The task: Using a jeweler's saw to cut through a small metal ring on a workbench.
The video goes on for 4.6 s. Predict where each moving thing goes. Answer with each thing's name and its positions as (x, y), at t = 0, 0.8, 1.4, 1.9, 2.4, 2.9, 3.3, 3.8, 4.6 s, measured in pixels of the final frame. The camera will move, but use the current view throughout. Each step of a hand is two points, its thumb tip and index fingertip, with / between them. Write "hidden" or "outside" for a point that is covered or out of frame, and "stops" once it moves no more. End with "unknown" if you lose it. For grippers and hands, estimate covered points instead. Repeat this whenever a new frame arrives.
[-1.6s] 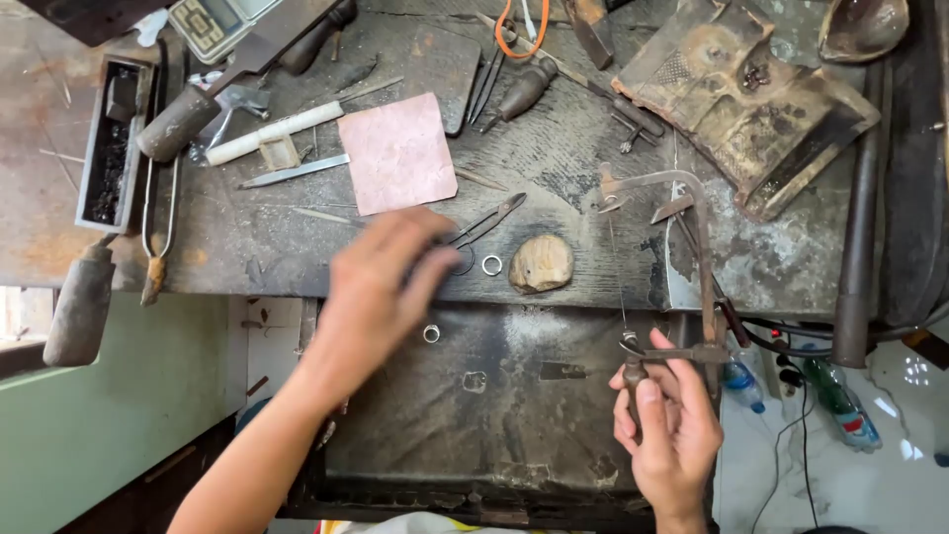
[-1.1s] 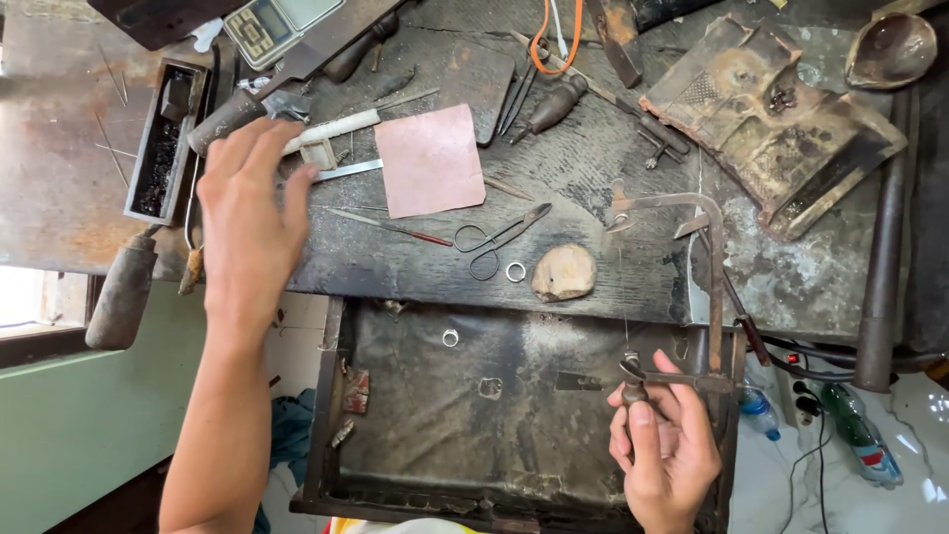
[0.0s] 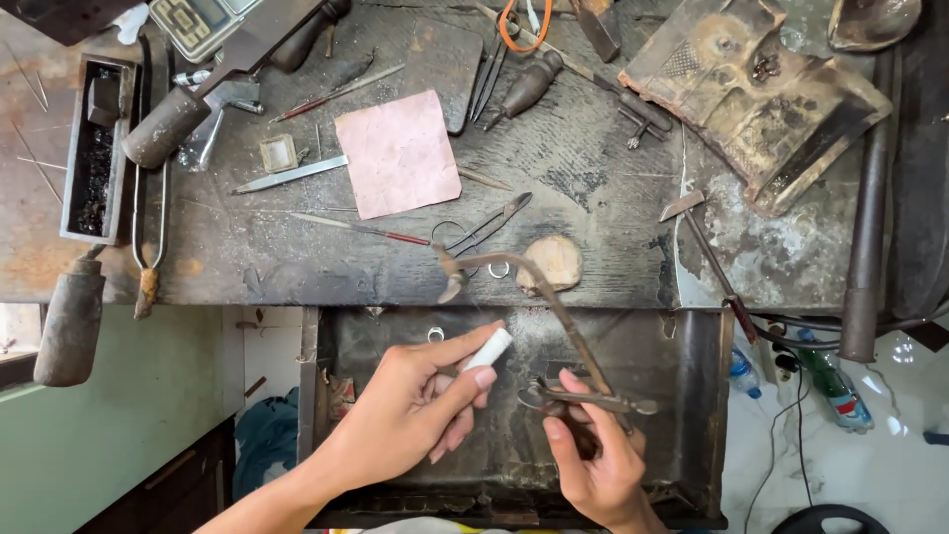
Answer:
jeweler's saw: (578, 344) (584, 344) (716, 337) (719, 325) (632, 312) (601, 291) (595, 286) (597, 286) (600, 344)
small silver ring: (498, 267) (498, 267) (505, 263) (511, 259) (550, 257) (558, 260) stops
white wax stick: (483, 356) (435, 281) (271, 193) stops
metal scissors: (474, 234) (474, 234) (496, 214) (400, 188) stops
left hand: (487, 376)/(506, 324) (432, 309)/(451, 257) (494, 265)/(488, 236) (527, 272)/(517, 250) (552, 266)/(544, 260) (553, 265)/(556, 254) stops
right hand: (552, 422)/(569, 380) (559, 419)/(574, 383) (633, 412)/(662, 375) (632, 404)/(660, 362) (585, 404)/(613, 349) (583, 372)/(582, 348) (578, 366)/(577, 342) (579, 368)/(578, 344) (575, 414)/(574, 393)

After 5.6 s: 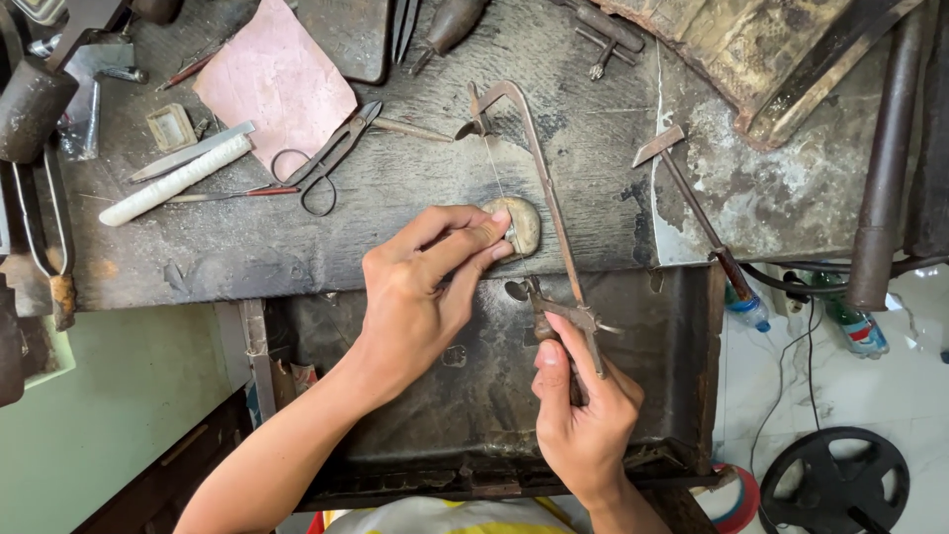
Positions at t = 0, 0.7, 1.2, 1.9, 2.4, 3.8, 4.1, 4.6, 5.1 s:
jeweler's saw: (566, 252) (573, 295) (564, 263) (559, 281) (567, 273) (574, 293) (577, 295) (580, 305) (565, 299)
small silver ring: (509, 234) (507, 234) (508, 232) (510, 233) (512, 232) (511, 232) (509, 232) (509, 234) (467, 242)
left hand: (503, 245)/(506, 221) (501, 243)/(506, 228) (504, 239)/(507, 224) (505, 241)/(506, 223) (508, 240)/(508, 231) (507, 236)/(499, 242) (507, 236)/(500, 244) (504, 240)/(504, 231) (461, 248)/(464, 233)
right hand: (552, 353)/(551, 322) (562, 384)/(559, 358) (555, 359)/(551, 329) (560, 370)/(556, 340) (565, 364)/(561, 336) (570, 379)/(567, 352) (571, 383)/(567, 355) (569, 386)/(566, 359) (548, 393)/(549, 362)

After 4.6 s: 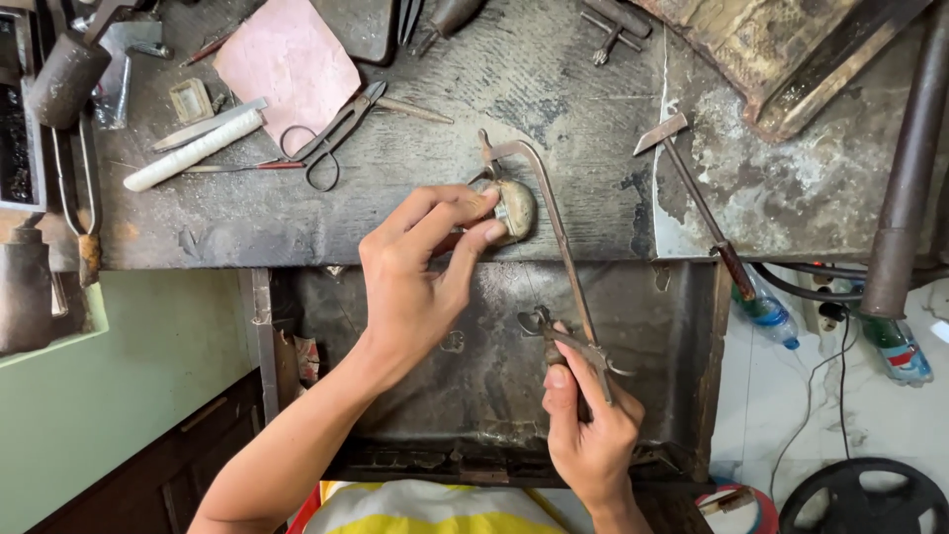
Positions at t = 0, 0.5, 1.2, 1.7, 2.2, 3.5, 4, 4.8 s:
jeweler's saw: (575, 294) (560, 286) (530, 248) (526, 258) (528, 269) (544, 255) (552, 229) (539, 247)
small silver ring: (498, 212) (459, 219) stops
left hand: (493, 218)/(494, 209) (452, 225)/(456, 209) (454, 224)/(457, 215) (453, 223)/(460, 210) (453, 224)/(459, 214) (452, 221)/(455, 211) (454, 224)/(456, 221) (453, 222)/(456, 221)
right hand: (559, 374)/(558, 347) (536, 378)/(540, 349) (508, 347)/(510, 314) (517, 358)/(519, 324) (517, 366)/(519, 333) (514, 358)/(517, 319) (511, 334)/(514, 295) (504, 347)/(510, 308)

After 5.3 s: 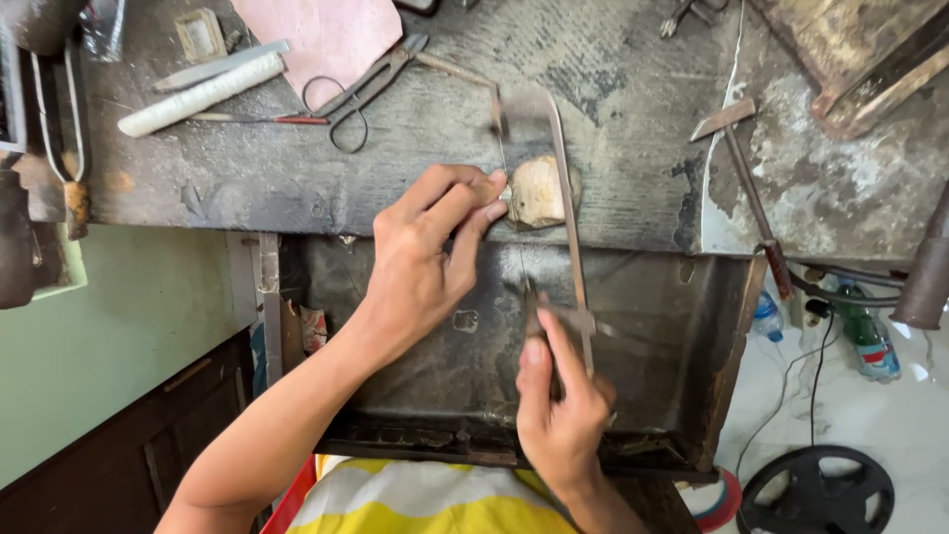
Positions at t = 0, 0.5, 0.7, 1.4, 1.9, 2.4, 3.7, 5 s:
jeweler's saw: (574, 260) (559, 269) (567, 240) (534, 256) (540, 266) (549, 269) (574, 217) (559, 232)
right hand: (534, 352)/(539, 316) (527, 350)/(533, 321) (531, 331)/(537, 300) (527, 334)/(535, 297) (528, 344)/(532, 312) (524, 345)/(532, 309) (526, 320)/(534, 282) (535, 340)/(541, 303)

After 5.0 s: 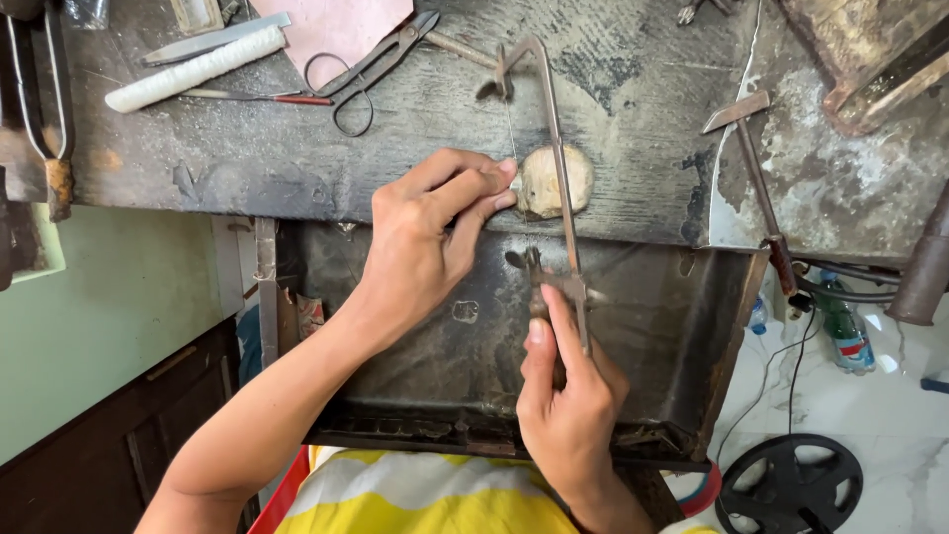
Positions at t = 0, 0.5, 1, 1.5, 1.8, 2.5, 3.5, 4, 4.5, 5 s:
jeweler's saw: (568, 223) (576, 286) (571, 236) (577, 256) (573, 257) (570, 228) (569, 237) (580, 236) (579, 224) (568, 252)
right hand: (541, 331)/(548, 293) (546, 376)/(552, 344) (545, 337)/(549, 303) (550, 355)/(557, 319) (548, 356)/(555, 322) (544, 325)/(548, 292) (540, 332)/(543, 299) (542, 333)/(549, 299) (536, 324)/(544, 288) (536, 349)/(543, 315)

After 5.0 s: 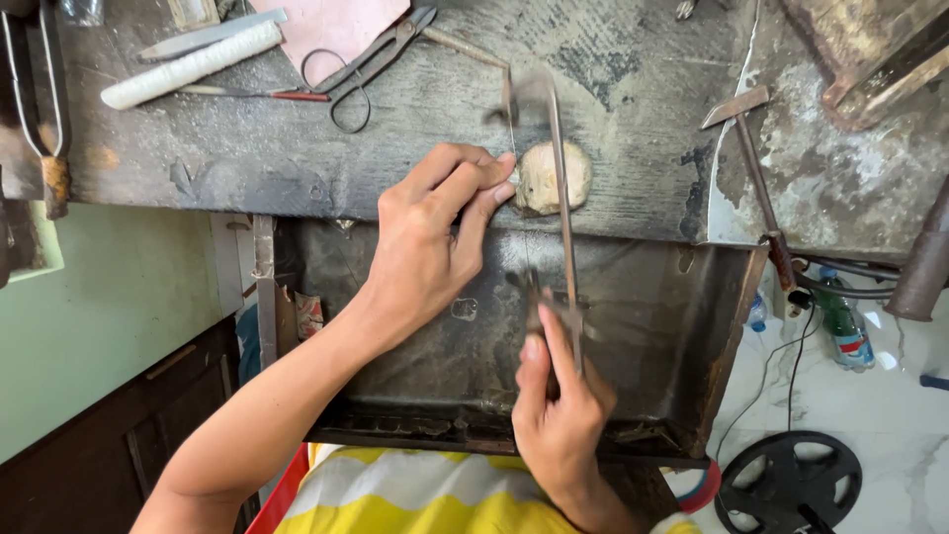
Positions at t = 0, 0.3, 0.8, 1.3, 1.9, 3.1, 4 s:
jeweler's saw: (568, 249) (561, 241) (559, 231) (559, 276) (564, 275) (732, 214) (750, 213)
small silver ring: (513, 177) (513, 177) (515, 177) (513, 178) (512, 175) (493, 208) (503, 211)
left hand: (503, 182)/(509, 177) (503, 180)/(509, 179) (502, 179)/(507, 181) (500, 181)/(506, 182) (499, 179)/(507, 176) (514, 225)/(503, 192) (518, 239)/(509, 190)
right hand: (536, 346)/(542, 313) (529, 337)/(536, 304) (531, 320)/(537, 287) (531, 352)/(538, 323) (532, 354)/(543, 328) (633, 298)/(655, 264) (635, 300)/(656, 273)

